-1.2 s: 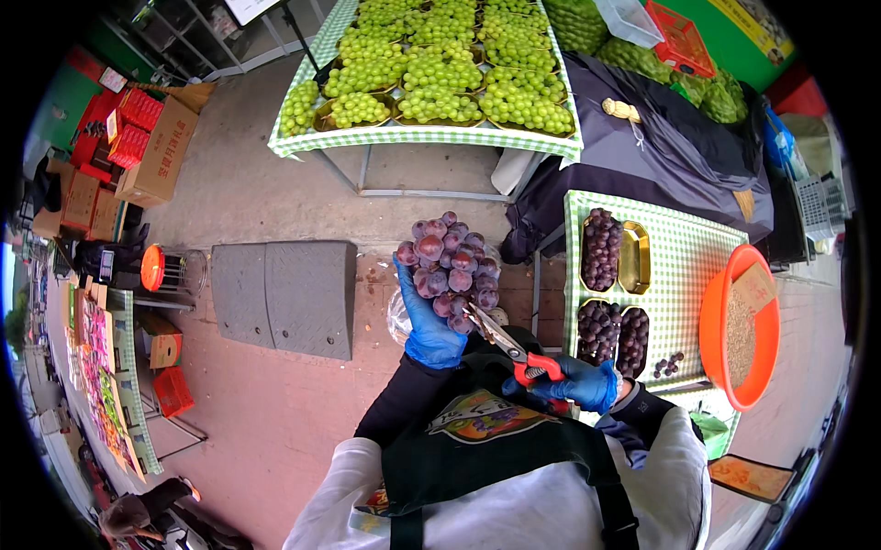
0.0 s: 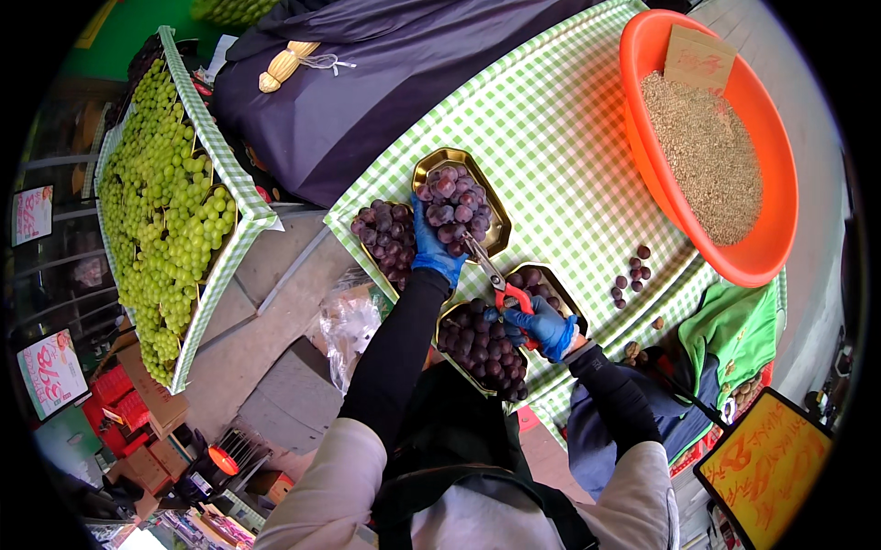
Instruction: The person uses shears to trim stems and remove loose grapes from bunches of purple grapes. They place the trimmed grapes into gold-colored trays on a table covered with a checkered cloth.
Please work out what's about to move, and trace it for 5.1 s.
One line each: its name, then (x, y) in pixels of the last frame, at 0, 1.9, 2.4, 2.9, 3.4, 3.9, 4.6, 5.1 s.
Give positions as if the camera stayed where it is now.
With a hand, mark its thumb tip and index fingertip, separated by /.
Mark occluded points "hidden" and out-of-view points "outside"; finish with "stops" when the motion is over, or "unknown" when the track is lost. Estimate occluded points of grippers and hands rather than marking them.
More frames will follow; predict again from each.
red-handled shears: (500, 285) (509, 260) (567, 253) (500, 209) (532, 178) stops
bunch of purple grapes: (454, 208) (452, 193) (451, 184) (424, 191) (342, 268) (327, 316) (316, 331) (322, 335)
small handful of loose purple grapes: hidden hidden (475, 230) (475, 230) (475, 230) (465, 241) (446, 203) (444, 192)
left hand: (421, 190)/(451, 181) (421, 180)/(449, 171) (414, 165)/(443, 156) (379, 178)/(415, 156) (312, 260)/(344, 227) (306, 310)/(321, 283) (298, 325)/(309, 308) (314, 336)/(309, 313)
right hand: (506, 312)/(493, 314) (513, 293)/(501, 271) (557, 279)/(556, 254) (510, 230)/(510, 205) (531, 202)/(551, 171) (469, 243)/(450, 230) (458, 212)/(450, 197) (439, 208)/(434, 192)

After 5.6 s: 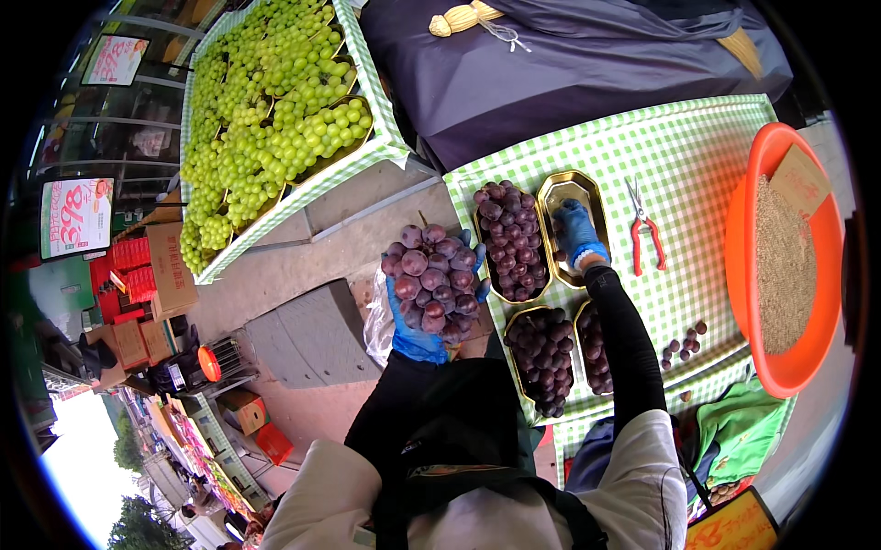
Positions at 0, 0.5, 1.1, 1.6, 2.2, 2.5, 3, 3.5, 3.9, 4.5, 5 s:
red-handled shears: (641, 221) (641, 221) (641, 221) (644, 226) (653, 228) (375, 384) (278, 434) (265, 441) (252, 451) (233, 446) (240, 432)
bunch of purple grapes: (434, 279) (459, 275) (454, 281) (434, 302) (337, 386) (302, 421) (285, 445) (289, 450) (284, 455) (274, 458) (270, 464)
small handful of loose purple grapes: (560, 234) (563, 254) (670, 325) hidden hidden hidden hidden hidden hidden hidden hidden
left hand: (405, 258)/(432, 246) (422, 249)/(450, 240) (429, 252)/(462, 243) (404, 270)/(443, 263) (320, 386)/(321, 360) (283, 416)/(288, 395) (267, 425)/(270, 421) (273, 427)/(275, 439) (269, 432)/(270, 440) (261, 445)/(259, 440) (255, 452)/(251, 452)
right hand: (560, 221)/(560, 215) (557, 259)/(555, 254) (662, 325)/(664, 318) (632, 257)/(654, 228) (650, 253)/(658, 233) (417, 396)/(373, 359) (297, 448)/(260, 417) (257, 439)/(243, 424) (240, 448)/(218, 432) (219, 432)/(196, 426) (213, 421)/(190, 421)

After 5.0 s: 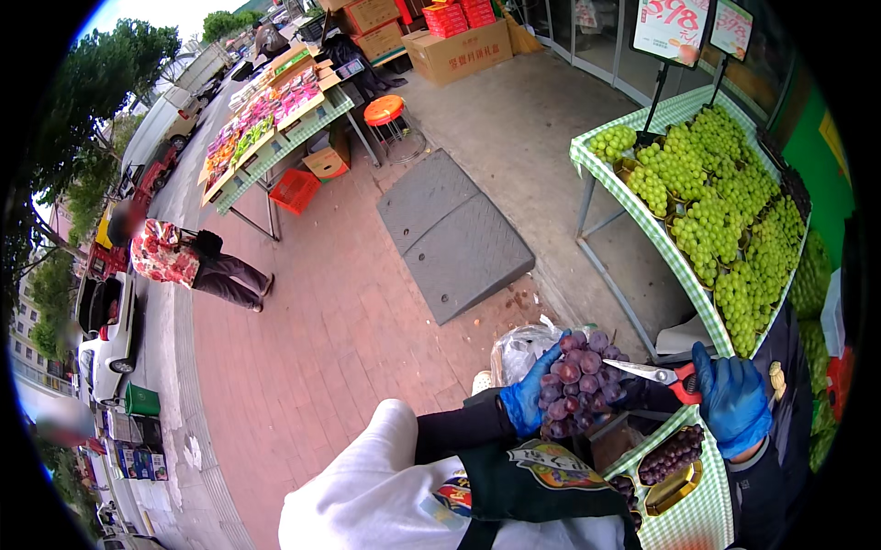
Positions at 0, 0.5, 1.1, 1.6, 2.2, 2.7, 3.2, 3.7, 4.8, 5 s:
red-handled shears: (669, 378) (662, 402) (643, 398) (644, 394) (667, 399) (670, 399) (682, 427) (653, 398) (743, 380) (738, 380)
bunch of purple grapes: (580, 381) (565, 384) (562, 379) (566, 386) (583, 404) (573, 398) (593, 376) (601, 372) (604, 376) (607, 379)
left hand: (569, 345)/(585, 349) (556, 360)/(581, 361) (564, 369)/(563, 356) (557, 344)/(560, 359) (572, 354)/(598, 380) (572, 352)/(601, 370) (576, 324)/(596, 345) (582, 318)/(612, 338) (589, 323)/(611, 346) (592, 325)/(609, 351)
right hand: (716, 380)/(706, 337) (721, 409)/(714, 357) (709, 396)/(692, 351) (701, 389)/(680, 348) (701, 397)/(697, 356) (713, 410)/(708, 359) (704, 448)/(712, 393) (717, 412)/(698, 342) (631, 355)/(620, 321) (621, 349)/(611, 321)

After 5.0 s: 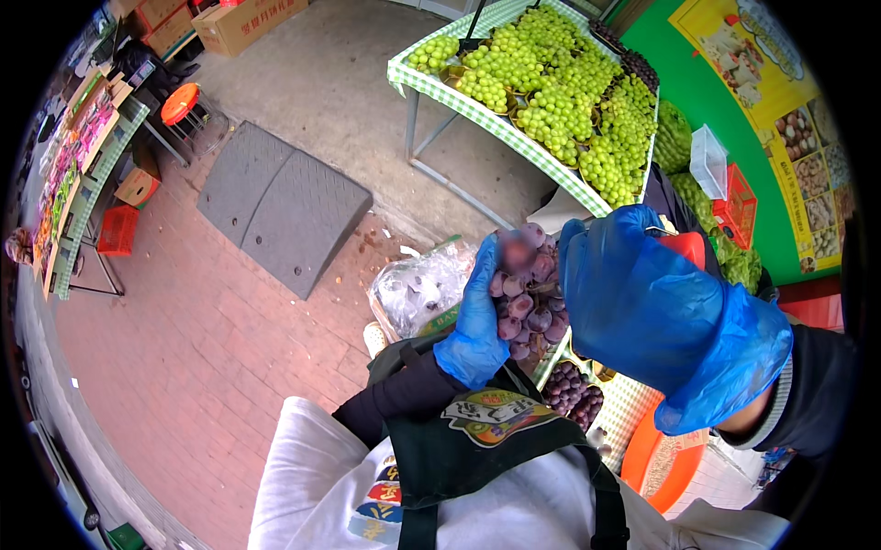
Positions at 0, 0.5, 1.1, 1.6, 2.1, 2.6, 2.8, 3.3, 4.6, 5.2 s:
red-handled shears: (680, 249) (644, 221) (625, 205) (678, 185) (618, 275) (685, 216) (692, 219) (616, 266) (544, 317) (636, 234)
bunch of purple grapes: (530, 290) (536, 296) (540, 304) (536, 304) (547, 301) (545, 291) (550, 296) (540, 281) (518, 165) (540, 184)
left hand: (489, 240)/(520, 261) (505, 245)/(527, 265) (512, 245)/(548, 254) (496, 252)/(541, 260) (511, 244)/(543, 266) (513, 241)/(545, 251) (518, 247)/(550, 259) (513, 232)/(545, 252) (463, 124)/(522, 121) (500, 141)/(557, 145)
right hand: (551, 258)/(530, 230) (564, 258)/(560, 243) (598, 281)/(596, 262) (622, 247)/(635, 235) (670, 264)/(666, 242) (654, 259)/(637, 226) (647, 260)/(623, 223) (692, 273)/(669, 216) (548, 356)/(501, 344) (608, 263)/(597, 225)

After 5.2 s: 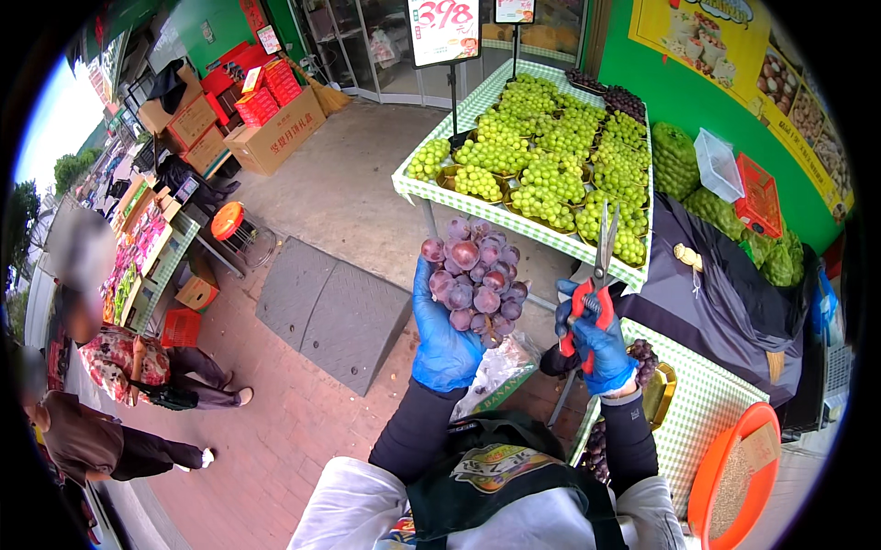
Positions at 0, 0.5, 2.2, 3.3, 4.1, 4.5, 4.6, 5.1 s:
red-handled shears: (597, 286) (530, 227) (780, 352) (676, 365) (686, 424) (685, 432) stops
bunch of purple grapes: (474, 275) (511, 326) (718, 384) (653, 401) stops
left hand: (434, 251)/(481, 239) (477, 286)/(528, 284) (581, 304)/(590, 331) (480, 348)/(480, 372) (600, 402)/(600, 404) (633, 414)/(633, 410) (630, 415)/(630, 411) (627, 422)/(626, 418)
right hand: (572, 322)/(561, 289) (534, 271)/(519, 243) (756, 373)/(761, 357) (666, 386)/(661, 380) (671, 433)/(687, 427) (668, 461)/(686, 464) (664, 478)/(679, 480) (642, 481)/(657, 475)

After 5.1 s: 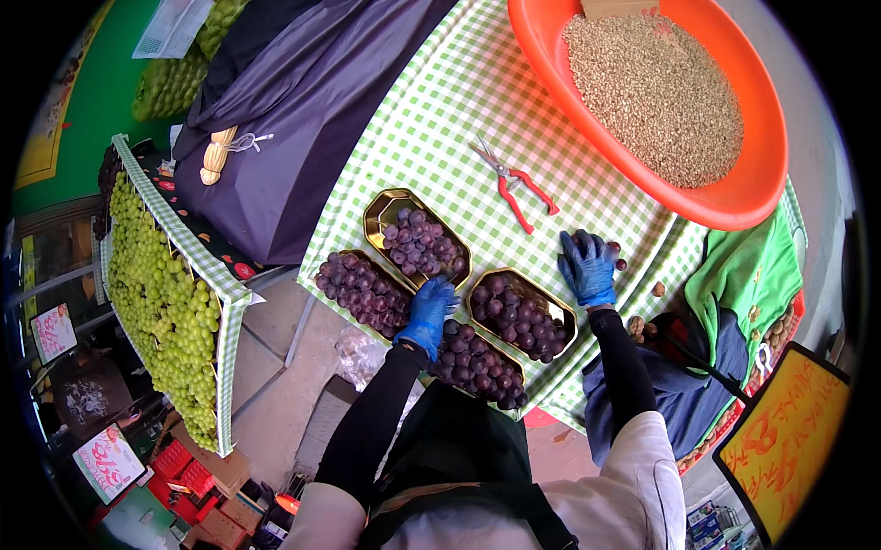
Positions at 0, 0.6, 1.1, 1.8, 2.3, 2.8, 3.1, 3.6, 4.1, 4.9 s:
group of loose purple grapes: (606, 253) (611, 264) (611, 264) (611, 264) (616, 261) (581, 264) (559, 271) (537, 262) hidden hidden
left hand: (449, 289)/(446, 277) (403, 263)/(393, 256) (383, 212)/(380, 208) (370, 204)/(371, 209) (360, 213)/(359, 218) (355, 214)/(352, 215) (341, 232)/(340, 222) (308, 344)/(308, 329) (354, 395)/(354, 384) (366, 467)/(363, 462)
right hand: (564, 259)/(566, 234) (551, 249)/(546, 230) (439, 291)/(410, 287) (384, 386)/(366, 383) (605, 275)/(607, 246) (591, 272)/(581, 260) (566, 285)/(555, 273) (546, 275)/(537, 258) (498, 244)/(479, 233) (513, 188)/(513, 164)

